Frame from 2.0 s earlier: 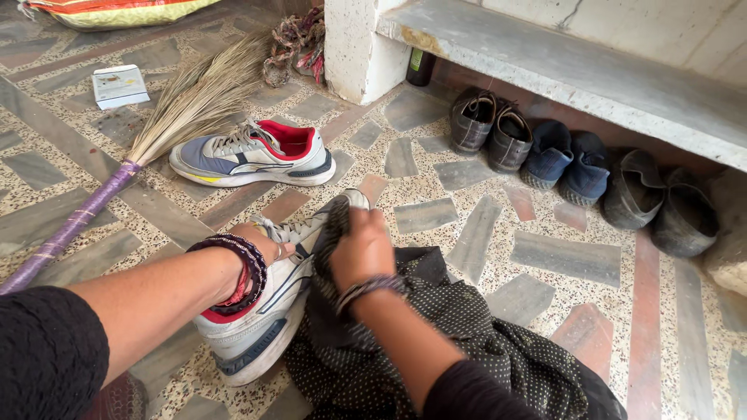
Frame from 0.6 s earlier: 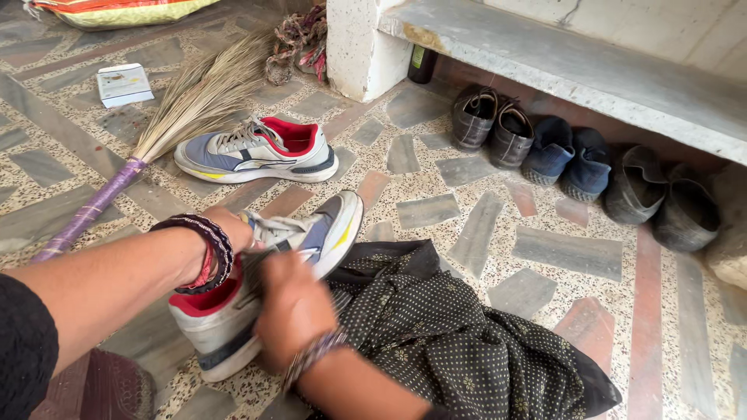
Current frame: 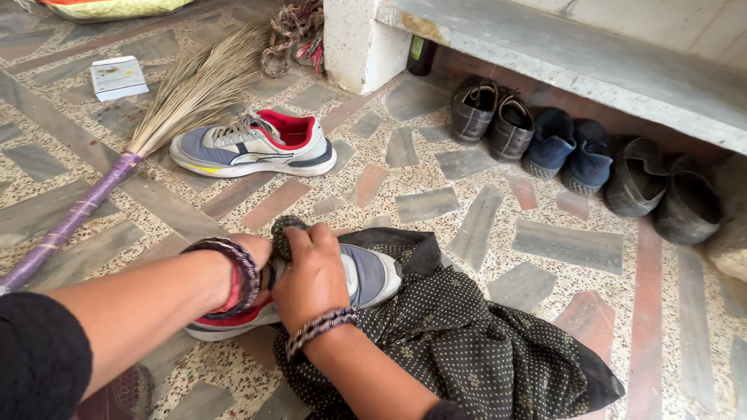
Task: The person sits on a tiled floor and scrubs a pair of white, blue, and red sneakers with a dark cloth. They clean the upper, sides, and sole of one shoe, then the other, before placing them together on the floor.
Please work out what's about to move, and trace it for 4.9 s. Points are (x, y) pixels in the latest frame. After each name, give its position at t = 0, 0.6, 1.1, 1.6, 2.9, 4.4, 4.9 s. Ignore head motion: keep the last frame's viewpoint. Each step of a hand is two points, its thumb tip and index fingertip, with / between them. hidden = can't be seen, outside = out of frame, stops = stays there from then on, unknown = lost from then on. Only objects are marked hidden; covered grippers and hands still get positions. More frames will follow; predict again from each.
white, blue and red sneaker: (298, 286) (316, 281) (318, 255) (293, 211) (318, 217) (179, 82) (158, 126)
dark dotted cloth: (444, 333) (453, 330) (449, 335) (448, 334) (340, 370) (146, 192) (146, 192)
left hand: (275, 245)/(276, 259) (281, 237)/(288, 257) (294, 224)/(294, 248) (262, 184)/(261, 205) (280, 183)/(285, 199) (127, 100)/(142, 115) (152, 109)/(52, 30)
right hand: (294, 268)/(288, 233) (307, 275)/(301, 238) (382, 239)/(382, 222) (342, 255)/(359, 229) (294, 304)/(331, 268) outside (119, 73)/(119, 15)

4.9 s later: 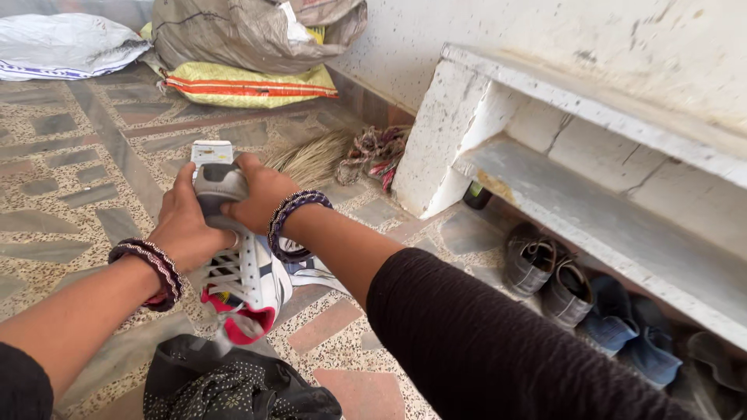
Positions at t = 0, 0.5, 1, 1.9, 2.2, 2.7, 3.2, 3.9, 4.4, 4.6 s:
white, blue and red sneaker: (239, 257) (246, 236) (255, 234) (253, 324) (255, 322) (251, 329) (257, 326) (278, 260) (274, 269) (269, 270)
white, blue and red sneaker: (309, 271) (309, 271) (315, 268) (322, 312) (315, 310) (318, 314) (330, 308) (337, 239) (337, 248) (337, 248)
left hand: (239, 239)/(182, 163) (269, 227)/(199, 185) (278, 242)/(213, 195) (274, 267)/(255, 294) (273, 271)/(267, 298) (274, 283)/(267, 308) (251, 278)/(230, 296) (286, 245)/(237, 217) (283, 249)/(240, 221) (274, 237)/(232, 222)
right hand: (225, 211)/(242, 161) (293, 216)/(324, 222) (308, 275)/(326, 259) (303, 263)/(324, 270) (309, 255)/(314, 275) (304, 266)/(308, 276) (323, 275)/(350, 265) (343, 240)/(373, 221) (345, 249)/(374, 225) (346, 242)/(372, 222)

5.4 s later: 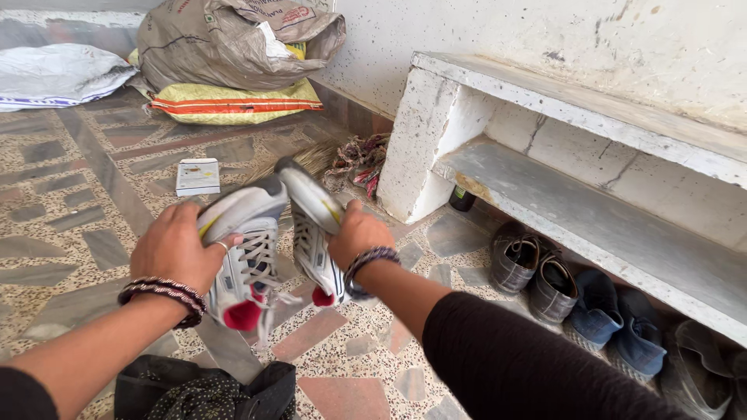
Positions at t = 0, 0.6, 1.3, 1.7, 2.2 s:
white, blue and red sneaker: (243, 254) (252, 221) (226, 260) (249, 308) (246, 324)
white, blue and red sneaker: (315, 237) (316, 210) (308, 254) (326, 304) (325, 321)
left hand: (240, 240)/(201, 219) (230, 213)/(203, 178) (223, 228)/(192, 212) (246, 248)/(220, 238) (277, 304)/(241, 280)
right hand: (332, 236)/(354, 219) (335, 197)/(344, 190) (309, 224)/(336, 207) (328, 264)/(351, 262) (337, 271)/(359, 273)

